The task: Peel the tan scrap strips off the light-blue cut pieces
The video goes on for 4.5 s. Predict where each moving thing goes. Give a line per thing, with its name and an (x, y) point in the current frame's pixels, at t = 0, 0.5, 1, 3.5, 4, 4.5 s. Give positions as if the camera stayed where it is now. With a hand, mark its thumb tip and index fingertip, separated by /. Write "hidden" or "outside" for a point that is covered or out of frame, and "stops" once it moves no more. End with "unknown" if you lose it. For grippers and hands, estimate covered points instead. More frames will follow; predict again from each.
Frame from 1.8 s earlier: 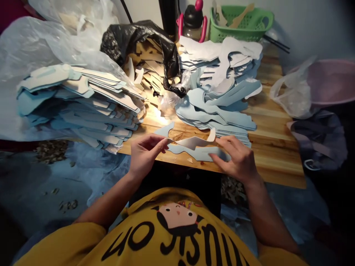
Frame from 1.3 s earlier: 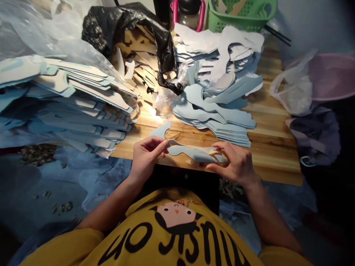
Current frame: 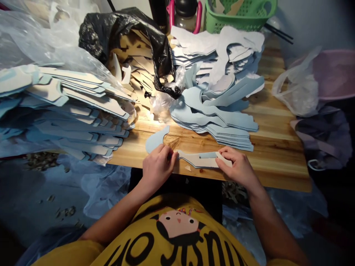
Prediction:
tan adhesive strip: (199, 161) (198, 161) (208, 161) (204, 165) stops
left hand: (175, 153)/(171, 157) (175, 153)/(169, 155) (205, 165)/(207, 163) (208, 180)/(211, 169) (207, 181)/(212, 168) (207, 177)/(215, 168)
right hand: (217, 159)/(221, 167) (217, 159)/(222, 167) (219, 169)/(225, 168) unknown

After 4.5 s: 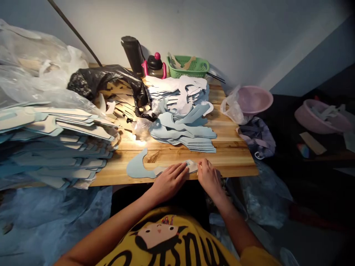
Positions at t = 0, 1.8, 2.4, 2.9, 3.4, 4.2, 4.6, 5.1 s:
light-blue cut piece: (155, 173) (139, 173) (151, 178) (0, 117) hidden hidden hidden hidden
tan adhesive strip: (180, 168) hidden (163, 182) (3, 110) hidden hidden hidden hidden
tan adhesive strip: hidden hidden hidden hidden hidden (139, 165) (171, 163) (146, 156)
left hand: (185, 179)/(189, 170) (166, 192)/(165, 191) (154, 187)/(154, 181) outside (133, 139)/(141, 136) (125, 158)/(116, 153) (144, 158)/(139, 152) (149, 143)/(149, 138)

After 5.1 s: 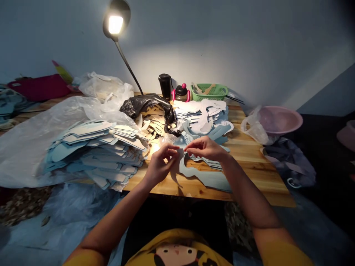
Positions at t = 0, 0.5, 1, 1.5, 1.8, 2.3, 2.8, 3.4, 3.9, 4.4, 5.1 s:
tan adhesive strip: (176, 167) (176, 166) (192, 181) (206, 167) (218, 167) (210, 184) (205, 186) (204, 188) (204, 188) (208, 187) (215, 190)
left hand: (180, 156)/(179, 151) (182, 155)/(186, 151) (187, 158)/(189, 156) (189, 167)/(185, 167) (195, 171)/(196, 161) (184, 187)/(186, 181) (186, 179)/(184, 180) (185, 180)/(183, 182) (184, 179)/(182, 182) (201, 189)/(201, 184) (210, 194)/(213, 189)
right hand: (189, 152)/(186, 153) (186, 153)/(189, 156) (189, 157)/(191, 160) (225, 169)/(227, 166) (233, 177)/(234, 179) (229, 190)/(231, 194) (222, 189)/(223, 191) (218, 189)/(220, 193) (217, 188)/(220, 192) (216, 188)/(219, 192) (237, 199)/(239, 204)

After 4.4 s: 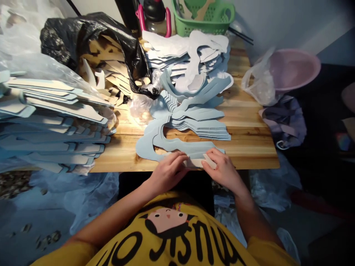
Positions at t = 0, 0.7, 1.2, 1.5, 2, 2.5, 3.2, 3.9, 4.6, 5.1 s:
light-blue cut piece: (169, 159) (169, 159) (169, 159) (169, 159) (169, 159) (169, 159) (169, 159) (169, 159) (147, 171) outside
tan adhesive strip: (194, 161) (202, 163) (191, 152) (191, 151) (194, 153) (199, 161) (200, 161) (201, 161) (179, 181) outside
left hand: (185, 164)/(186, 158) (196, 168)/(199, 162) (188, 158)/(194, 151) (188, 158)/(195, 150) (187, 158)/(194, 155) (195, 165)/(194, 159) (196, 166)/(199, 162) (196, 166)/(199, 162) (181, 203)/(189, 188) outside
right hand: (203, 161)/(206, 165) (225, 171)/(227, 174) (245, 148)/(249, 154) (203, 150)/(200, 148) (204, 148)/(201, 151) (235, 180)/(241, 185) (217, 161)/(219, 167) (219, 160)/(217, 157) unknown

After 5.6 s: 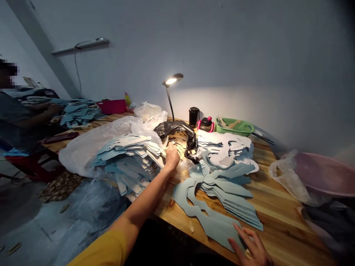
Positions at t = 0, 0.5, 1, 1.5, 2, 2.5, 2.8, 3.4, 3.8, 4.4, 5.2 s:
tan adhesive strip: hidden (212, 209) (205, 196) (205, 188) (214, 216) (216, 207) (217, 212) (218, 229) (218, 227) (216, 228) (215, 225)
left hand: (176, 153)/(179, 146) (204, 238)/(210, 238) (212, 190)/(208, 186) (201, 189)/(209, 187) (214, 199)/(220, 199) (199, 198)/(199, 198) (198, 199)/(194, 198) (197, 208)/(196, 208) (197, 207)/(196, 207) (196, 206)/(196, 207) (195, 215)/(198, 211)

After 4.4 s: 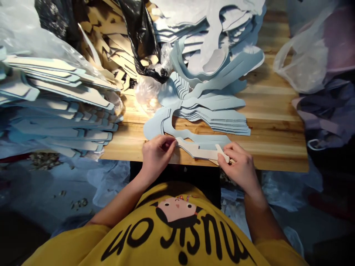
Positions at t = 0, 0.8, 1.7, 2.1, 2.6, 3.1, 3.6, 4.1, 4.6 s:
tan adhesive strip: (201, 153) (199, 151) (212, 151) (212, 151) (208, 141) (210, 145) (211, 153) stops
tan backing paper: hidden hidden (247, 160) (256, 169) (232, 154) (223, 154) (250, 174) (244, 169) (239, 170)
left hand: (175, 141)/(175, 142) (175, 150)/(177, 146) (205, 157)/(212, 153) (204, 158)/(213, 153) (198, 152)/(211, 145) (198, 152)/(213, 145) (204, 159)/(214, 151) (203, 160)/(215, 156) (203, 159)/(214, 156)
right hand: (221, 154)/(224, 162) (219, 153)/(222, 160) (249, 154)/(250, 160) (270, 149)/(273, 157) (223, 145)/(219, 140) (217, 144)/(212, 144) (257, 156)/(256, 168) (232, 161)/(233, 161) (232, 162)/(226, 155)

